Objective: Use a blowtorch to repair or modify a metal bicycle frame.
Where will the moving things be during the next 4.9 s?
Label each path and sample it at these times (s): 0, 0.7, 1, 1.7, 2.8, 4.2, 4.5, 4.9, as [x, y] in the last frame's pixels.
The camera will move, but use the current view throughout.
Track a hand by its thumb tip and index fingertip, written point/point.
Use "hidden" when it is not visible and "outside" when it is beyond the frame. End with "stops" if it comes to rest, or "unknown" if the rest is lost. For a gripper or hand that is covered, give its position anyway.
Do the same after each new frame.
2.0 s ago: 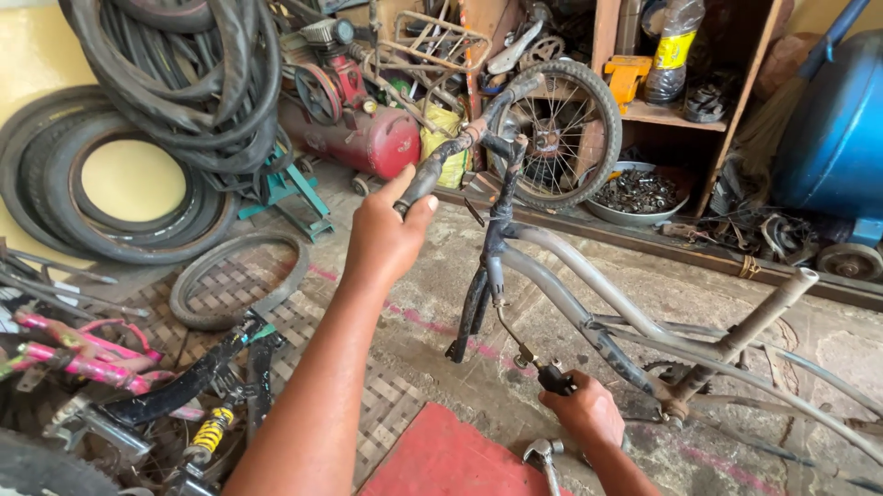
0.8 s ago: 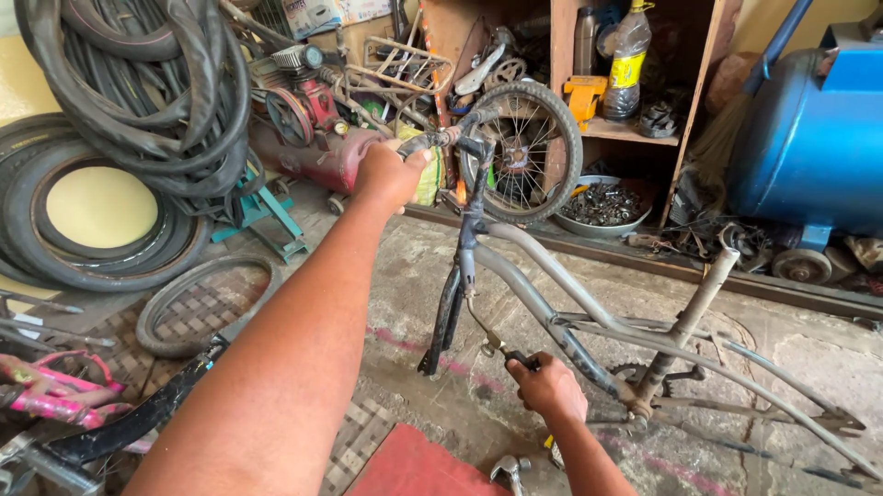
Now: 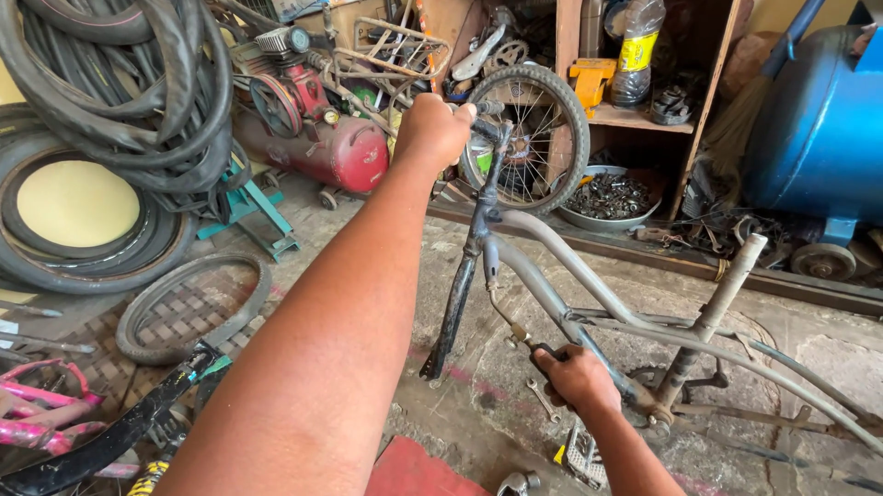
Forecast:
gas blowtorch with black handle: [524, 339] [518, 341] [512, 354] [513, 367] [521, 371] [518, 375] [523, 386] [526, 384]
gray bicycle frame with handlebar and fork: [571, 262] [571, 263] [571, 266] [553, 296] [553, 300] [546, 317] [549, 305] [551, 312]
left hand: [472, 107]/[454, 119] [458, 122]/[439, 135] [435, 140]/[427, 143] [359, 207]/[338, 178] [339, 222]/[311, 189] [308, 253]/[275, 232] [374, 232]/[340, 201] [355, 248]/[324, 215]
right hand: [537, 353]/[549, 375] [531, 353]/[547, 378] [526, 366]/[544, 391] [534, 380]/[555, 410] [546, 380]/[566, 399] [543, 383]/[564, 413] [549, 398]/[575, 427] [552, 394]/[572, 420]

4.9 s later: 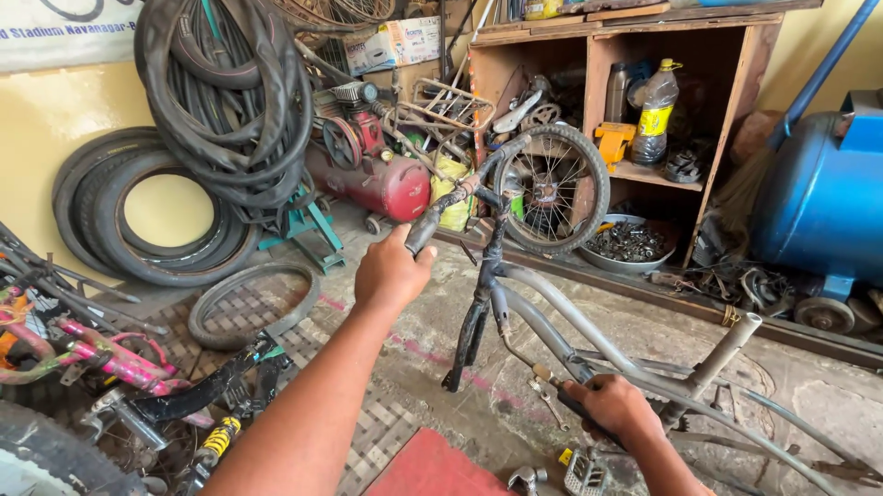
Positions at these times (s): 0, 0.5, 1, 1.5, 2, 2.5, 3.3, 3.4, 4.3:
gas blowtorch with black handle: [545, 375] [544, 371] [544, 374] [546, 377] [567, 353] [589, 327] [614, 294] [618, 289] [606, 284]
left hand: [432, 253]/[410, 229] [436, 264]/[409, 226] [423, 242]/[417, 215] [439, 256]/[426, 222] [443, 244]/[433, 212] [452, 226]/[444, 194] [444, 234]/[432, 199] [449, 234]/[435, 199] [418, 238]/[402, 209]
right hand: [566, 383]/[581, 407] [564, 380]/[580, 406] [567, 387]/[585, 414] [568, 387]/[585, 414] [580, 410]/[599, 365] [623, 369]/[621, 338] [639, 320]/[634, 291] [640, 318]/[639, 289] [624, 303]/[629, 286]

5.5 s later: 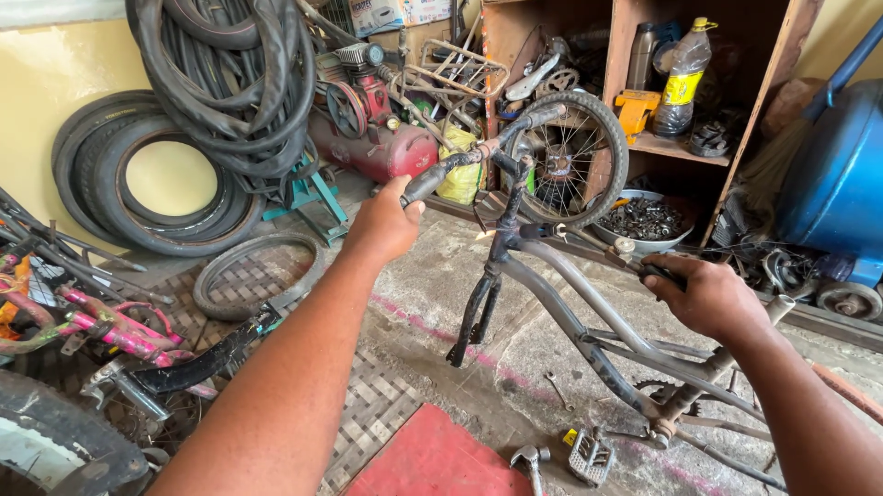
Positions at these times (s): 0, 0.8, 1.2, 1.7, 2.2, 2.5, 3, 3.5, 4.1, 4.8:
gas blowtorch with black handle: [626, 259] [603, 280] [587, 310] [575, 331] [565, 326] [560, 333] [560, 336] [558, 337] [558, 340] [551, 345]
left hand: [420, 205]/[404, 175] [398, 216]/[385, 188] [393, 234]/[368, 204] [436, 210]/[414, 197] [425, 210]/[411, 195] [418, 213]/[402, 198] [436, 193]/[425, 179] [428, 199]/[413, 191] [413, 217]/[395, 203] [498, 309]/[488, 303]
right hand: [643, 281]/[651, 261] [623, 308]/[626, 279] [604, 344]/[612, 314] [591, 364]/[605, 334] [578, 365]/[589, 333] [575, 372]/[585, 338] [571, 377]/[582, 344] [569, 373]/[582, 339] [569, 377]/[579, 343] [563, 382]/[576, 347]

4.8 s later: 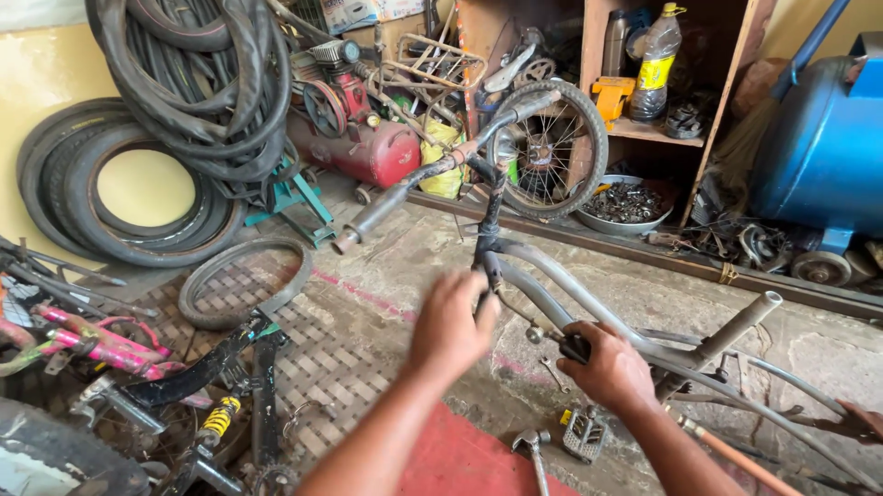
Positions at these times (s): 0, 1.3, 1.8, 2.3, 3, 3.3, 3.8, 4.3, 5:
gray bicycle frame with handlebar and fork: [571, 285] [576, 267] stops
left hand: [493, 299]/[484, 294] [441, 179]/[443, 164] [546, 332]/[522, 327] [531, 326]/[524, 347] [528, 319]/[543, 348] [529, 322]/[528, 348] [530, 321]/[527, 352] [540, 333]/[523, 342] [527, 321]/[536, 356]

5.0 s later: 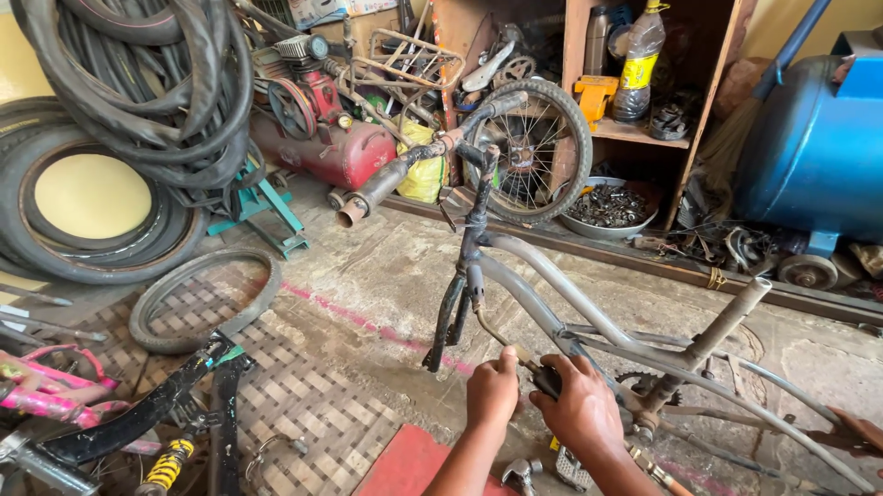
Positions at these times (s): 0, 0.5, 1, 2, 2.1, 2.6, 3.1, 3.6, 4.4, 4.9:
gas blowtorch with black handle: [524, 360] [522, 360] [522, 364] [525, 363] [529, 364] [541, 352] [583, 265] [586, 243] stops
left hand: [509, 346]/[520, 384] [521, 361]/[507, 377] [517, 357]/[512, 377] [509, 346]/[503, 366] [509, 345]/[503, 367] [532, 335]/[530, 363] [616, 310]/[625, 332] [637, 293]/[644, 292] [607, 306]/[588, 297] [524, 310]/[506, 299]
right hand: [531, 398]/[546, 361] [532, 401]/[546, 364] [531, 402]/[546, 364] [551, 376]/[569, 372] [557, 407]/[570, 403] [565, 392]/[586, 363] [633, 297]/[642, 275] [635, 271]/[649, 248] [627, 274]/[643, 254] [626, 279]/[637, 255]

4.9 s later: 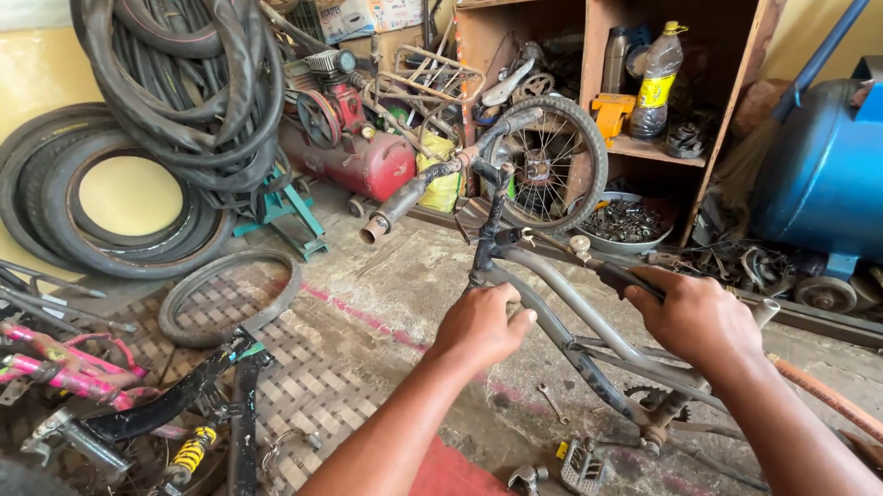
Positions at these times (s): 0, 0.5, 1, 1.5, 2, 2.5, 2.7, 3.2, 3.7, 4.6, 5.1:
gas blowtorch with black handle: [588, 259] [595, 257] [591, 258] [603, 237] [588, 248] [584, 256] [580, 262] [565, 278] [574, 268] stops
left hand: [530, 315]/[514, 305] [485, 290]/[476, 294] [447, 232]/[435, 238] [374, 208]/[397, 232] [370, 204]/[394, 219] [372, 203]/[396, 221] [374, 204]/[397, 221] [377, 204]/[398, 225] [378, 205]/[399, 224] [397, 216]/[392, 220] [424, 236]/[420, 241]
right hand: [625, 291]/[637, 270] [632, 291]/[642, 270] [632, 292]/[641, 273] [645, 274]/[662, 254] [631, 283]/[644, 264] [624, 288]/[638, 271] [622, 294]/[635, 274] [608, 306]/[619, 288] [614, 300]/[626, 281] stops

